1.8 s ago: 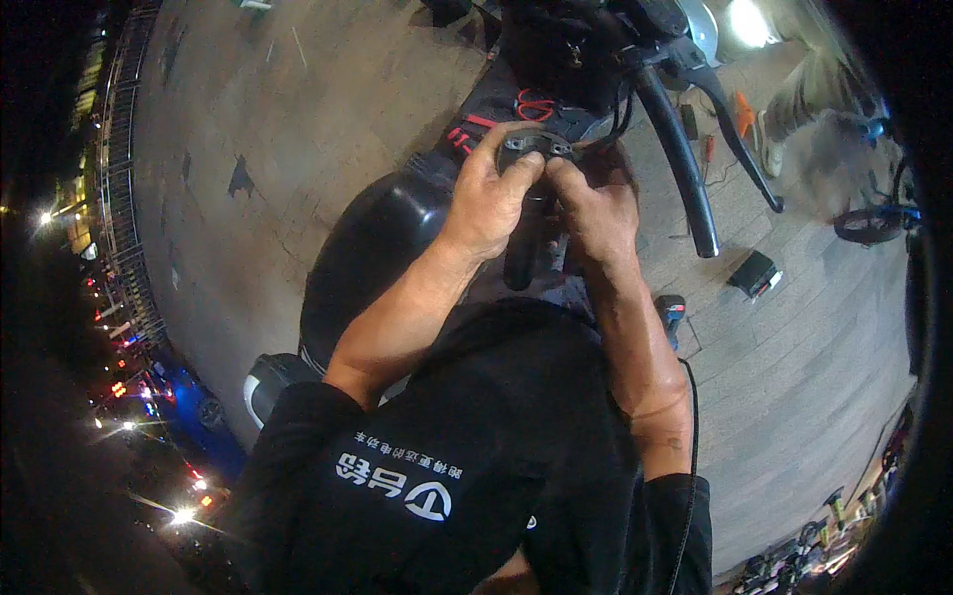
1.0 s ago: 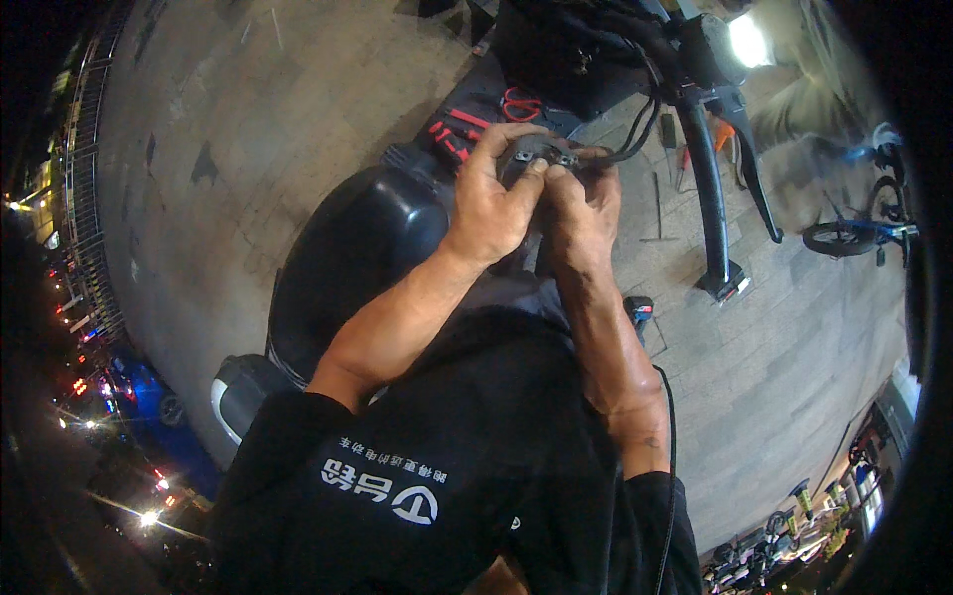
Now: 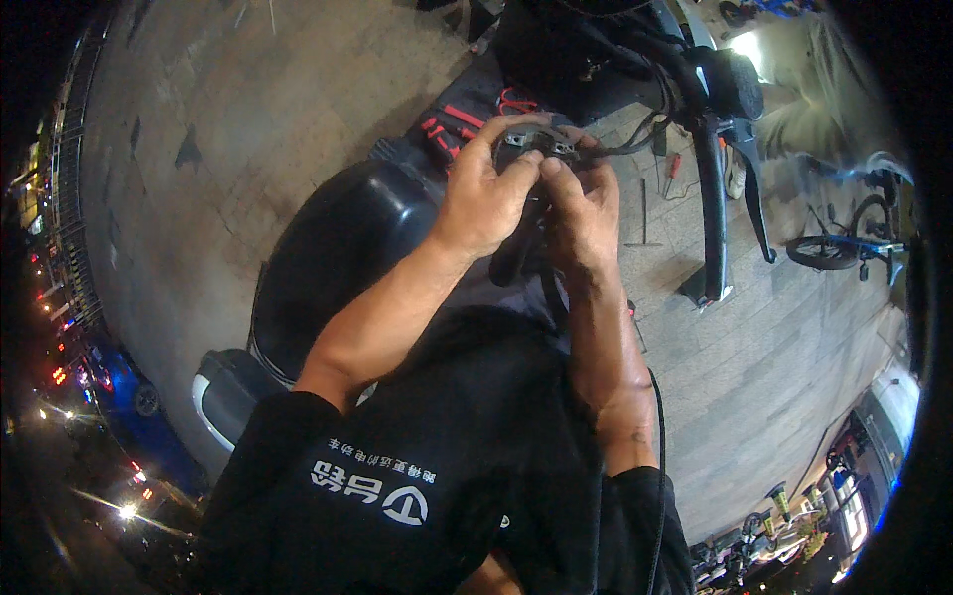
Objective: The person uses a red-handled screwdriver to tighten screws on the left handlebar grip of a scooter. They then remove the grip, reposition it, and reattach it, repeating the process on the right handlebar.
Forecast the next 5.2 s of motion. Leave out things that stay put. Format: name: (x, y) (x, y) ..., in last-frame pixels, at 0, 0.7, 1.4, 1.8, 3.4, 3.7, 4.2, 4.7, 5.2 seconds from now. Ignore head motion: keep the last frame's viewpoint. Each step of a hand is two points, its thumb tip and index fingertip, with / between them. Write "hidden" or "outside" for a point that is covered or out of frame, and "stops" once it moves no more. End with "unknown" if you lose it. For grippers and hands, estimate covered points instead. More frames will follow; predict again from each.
black throttle grip with switch housing: (527, 193) (531, 194) (530, 182) (526, 181) (601, 179) (626, 148) (616, 149) (545, 162) (551, 199)
red-handled screwdriver: (466, 132) (466, 132) (466, 132) (466, 132) (466, 132) (450, 123) (475, 129) (739, 501) (787, 441)
left hand: (535, 157)/(546, 123) (529, 168)/(547, 104) (502, 108)/(557, 90) (492, 98)/(550, 96) (606, 197)/(613, 149) (633, 183)/(633, 126) (609, 167)/(626, 120) (551, 148)/(568, 120) (566, 161)/(577, 125)
right hand: (545, 163)/(553, 135) (537, 146)/(548, 126) (538, 134)/(543, 111) (529, 135)/(536, 109) (537, 178)/(543, 174) (484, 153)/(493, 138) (533, 189)/(544, 180) (711, 484)/(763, 444) (726, 422)/(798, 402)

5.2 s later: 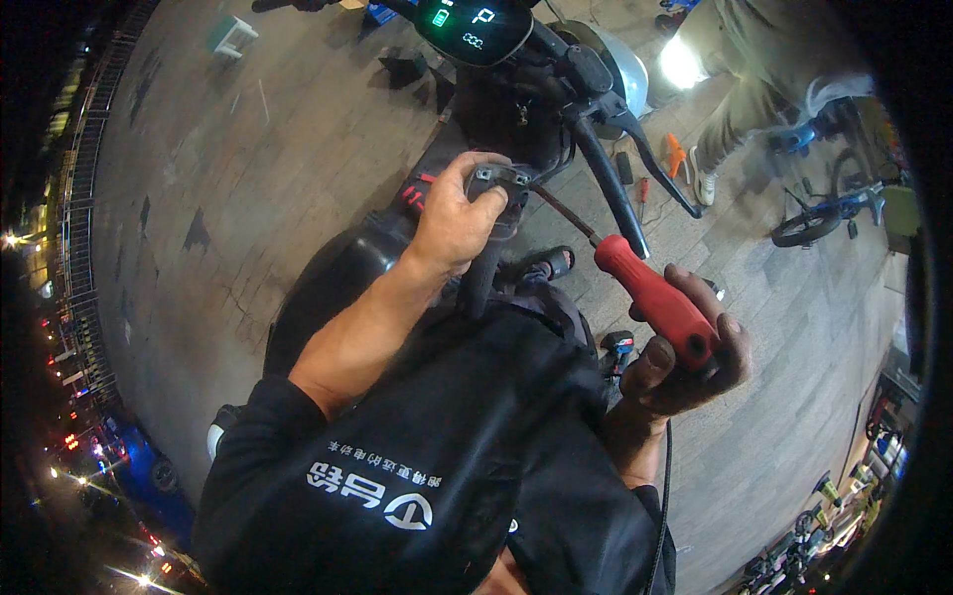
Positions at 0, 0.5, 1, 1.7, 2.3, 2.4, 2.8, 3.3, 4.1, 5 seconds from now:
black throttle grip with switch housing: (497, 223) (500, 221) (505, 222) (505, 223) (512, 221) (514, 225) (510, 229) (508, 233) stops
red-handled screwdriver: (625, 265) (629, 256) (631, 245) (632, 247) (643, 239) (644, 244) (632, 248) (638, 211) (568, 209) (573, 200)
left hand: (502, 191)/(507, 161) (504, 191)/(507, 162) (506, 195)/(509, 165) (501, 197)/(503, 167) (506, 197)/(507, 168) (507, 200)/(510, 170) (508, 206)/(508, 176) (505, 207)/(505, 179) (509, 209)/(511, 184) (512, 212)/(515, 186)
right hand: (664, 347)/(738, 310) (670, 341)/(734, 302) (681, 331)/(735, 295) (670, 318)/(726, 293) (697, 294)/(730, 280) (698, 306)/(728, 282) (679, 314)/(715, 284) (652, 293)/(702, 255) (640, 296)/(672, 260) (649, 276)/(672, 253)

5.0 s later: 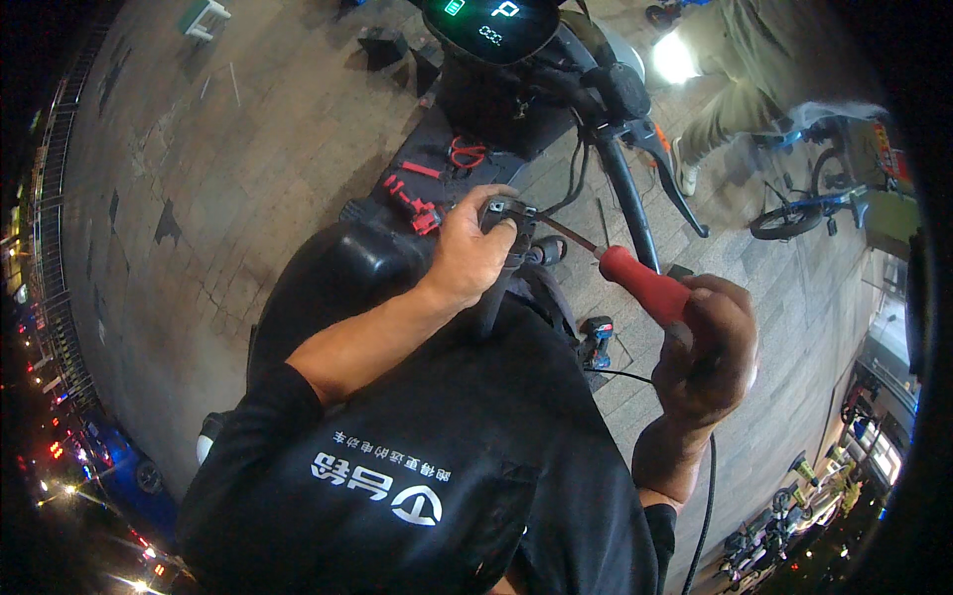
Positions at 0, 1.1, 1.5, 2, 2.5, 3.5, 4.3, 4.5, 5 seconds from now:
red-handled screwdriver: (624, 271) (624, 273) (609, 277) (606, 268) (585, 269) (567, 267) (578, 265) (574, 271) (641, 360)
right hand: (665, 318)/(695, 307) (661, 328)/(712, 310) (651, 335)/(711, 316) (648, 324)/(705, 303) (603, 327)/(655, 296) (599, 319)/(643, 281) (625, 321)/(668, 283) (617, 321)/(660, 298) (604, 327)/(612, 315)

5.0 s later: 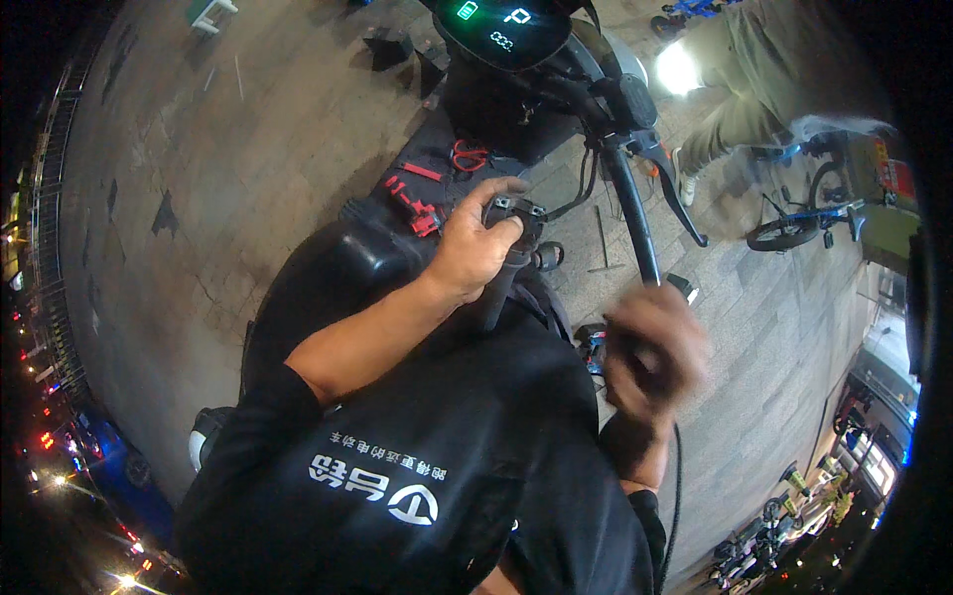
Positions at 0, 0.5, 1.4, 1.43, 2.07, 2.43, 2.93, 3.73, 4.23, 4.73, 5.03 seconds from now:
red-handled screwdriver: (640, 357) (631, 336) (613, 301) (613, 299) (629, 285) (624, 284) (625, 269) (614, 263) (661, 339) hidden hidden
right hand: (604, 324)/(612, 312) (552, 253)/(551, 229) (585, 271)/(593, 256) (609, 291)/(625, 281) (720, 421)/(752, 411) (692, 410)/(751, 398) (701, 412)/(716, 359) (665, 308)/(710, 287) (670, 437)/(707, 412) (560, 244)/(559, 223) (558, 237)/(559, 219)

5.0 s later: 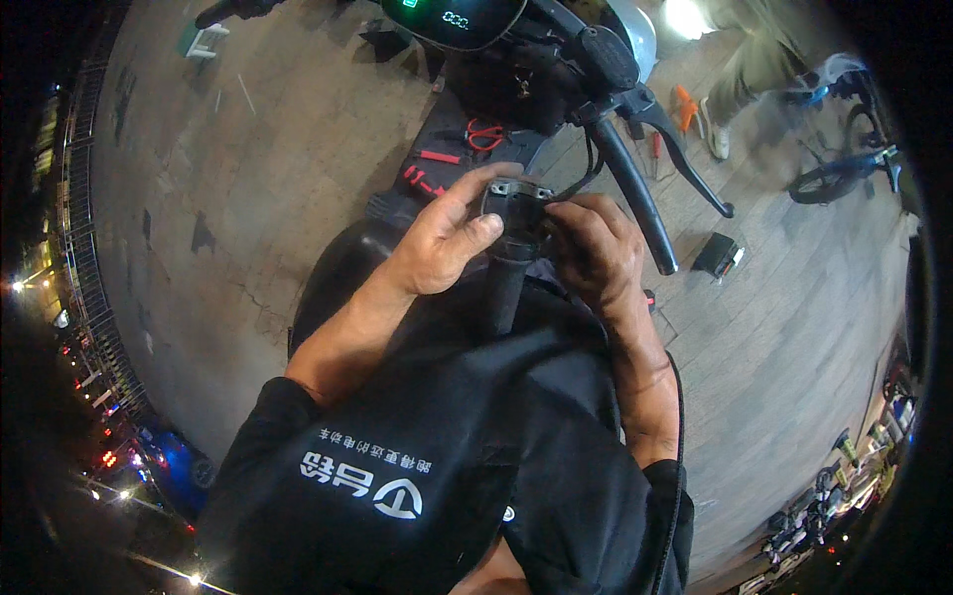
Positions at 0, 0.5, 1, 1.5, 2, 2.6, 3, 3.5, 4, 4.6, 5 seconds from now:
black throttle grip with switch housing: (512, 245) (510, 247) (510, 247) (514, 260) (514, 272) (525, 256) (521, 249) (525, 249) (528, 253) (527, 261) (523, 254)
red-handled screwdriver: hidden hidden hidden hidden hidden (681, 297) (646, 272) (642, 266) (661, 241) (665, 256) (651, 249)
left hand: (499, 221)/(515, 171) (507, 219)/(518, 171) (509, 235)/(520, 168) (524, 247)/(533, 165) (530, 259)/(536, 173) (528, 226)/(540, 186) (508, 207)/(532, 178) (519, 206)/(536, 178) (524, 208)/(526, 177) (527, 212)/(529, 180) (514, 209)/(525, 176)
right hand: (561, 226)/(556, 209) (551, 225)/(554, 207) (565, 234)/(562, 214) (545, 226)/(545, 200) (551, 224)/(550, 205) (820, 443)/(816, 393) (809, 412)/(806, 370) (809, 414)/(813, 358) (822, 332)/(816, 258) (759, 343)/(811, 257) (758, 336)/(806, 256)

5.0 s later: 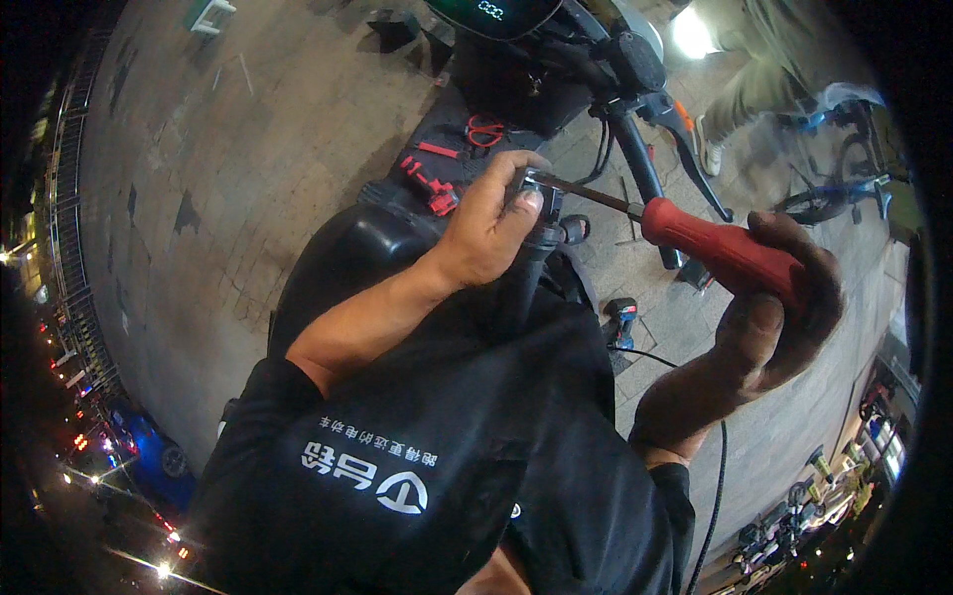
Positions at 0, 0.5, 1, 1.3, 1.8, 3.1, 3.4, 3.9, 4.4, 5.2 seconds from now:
black throttle grip with switch housing: (536, 239) (521, 230) (521, 226) (523, 229) (520, 228) (529, 215) (530, 218) stops
red-handled screwdriver: (677, 231) hidden hidden hidden hidden hidden hidden hidden hidden (596, 236)
left hand: (532, 194)/(542, 165) (501, 181)/(536, 149) (514, 207)/(537, 150) (522, 208)/(537, 155) (511, 208)/(534, 155) (530, 199)/(544, 163) (523, 195)/(534, 161) (512, 195)/(535, 173) (527, 202)/(549, 168) (526, 205)/(548, 160)
right hand: (774, 308)/(810, 244) (583, 224)/(593, 202) (570, 223)/(573, 194) (570, 219)/(575, 198) (569, 222)/(573, 202) (562, 227)/(567, 201) (563, 229)/(566, 200) (554, 233)/(557, 203) (569, 238)/(572, 201) (569, 223)/(579, 198)

